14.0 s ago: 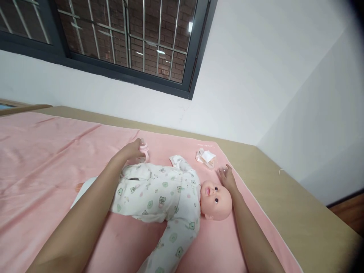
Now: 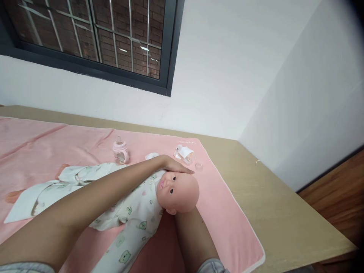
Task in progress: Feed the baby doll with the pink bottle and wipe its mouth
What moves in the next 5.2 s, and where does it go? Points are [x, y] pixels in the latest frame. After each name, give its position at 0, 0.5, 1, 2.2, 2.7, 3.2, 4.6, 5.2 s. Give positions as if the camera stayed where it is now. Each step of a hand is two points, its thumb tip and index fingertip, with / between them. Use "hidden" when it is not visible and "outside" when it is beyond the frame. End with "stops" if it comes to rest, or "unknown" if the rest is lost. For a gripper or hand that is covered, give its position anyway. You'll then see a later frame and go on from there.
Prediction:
white tissue: [185, 152] [185, 152] [185, 152] [185, 163] [166, 163] [160, 159] [170, 186] [169, 185]

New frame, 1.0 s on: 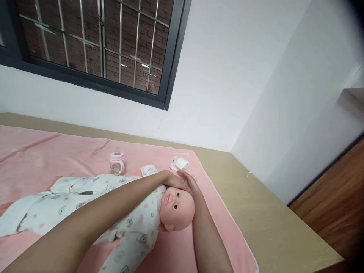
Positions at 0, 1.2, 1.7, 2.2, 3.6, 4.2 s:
white tissue: [181, 163] [181, 174] [164, 174] [158, 170] [166, 197] [165, 196]
left hand: [193, 186]/[193, 185] [172, 175]/[176, 163] [160, 183]/[163, 179] [157, 173]/[162, 167] [162, 201]/[155, 194] [161, 199]/[153, 192]
right hand: [183, 171]/[180, 171] [182, 165]/[186, 166] [164, 173]/[167, 170] [164, 169]/[159, 170] [177, 178]/[176, 175] [177, 178]/[176, 176]

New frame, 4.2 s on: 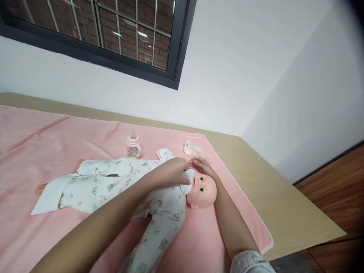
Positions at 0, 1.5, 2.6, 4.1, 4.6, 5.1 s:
left hand: [187, 182]/[180, 175] [188, 172]/[188, 177] [190, 176]/[184, 177] [190, 184]/[182, 179] [188, 182]/[181, 178] [186, 179]/[179, 176]

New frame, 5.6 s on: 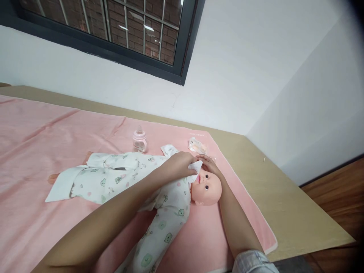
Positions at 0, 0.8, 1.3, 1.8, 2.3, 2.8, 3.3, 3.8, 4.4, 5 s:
white tissue: [195, 169] [195, 168] [198, 175] [198, 173] [188, 157] [186, 158] [205, 152] [199, 144] stops
left hand: [194, 172]/[188, 170] [197, 170]/[189, 168] [200, 177]/[191, 174] [200, 175]/[190, 171] [193, 160]/[191, 161] [182, 158]/[180, 164] [142, 127]/[141, 126] [139, 127]/[136, 123] [139, 142]/[137, 128] [140, 145]/[139, 132]
right hand: [199, 159]/[197, 157] [199, 160]/[197, 157] [200, 159]/[197, 157] [200, 159]/[197, 157] [207, 152]/[205, 153] [197, 164]/[191, 163] [209, 149]/[208, 146] [205, 145]/[205, 142] [208, 161]/[215, 151] [210, 161]/[219, 153]

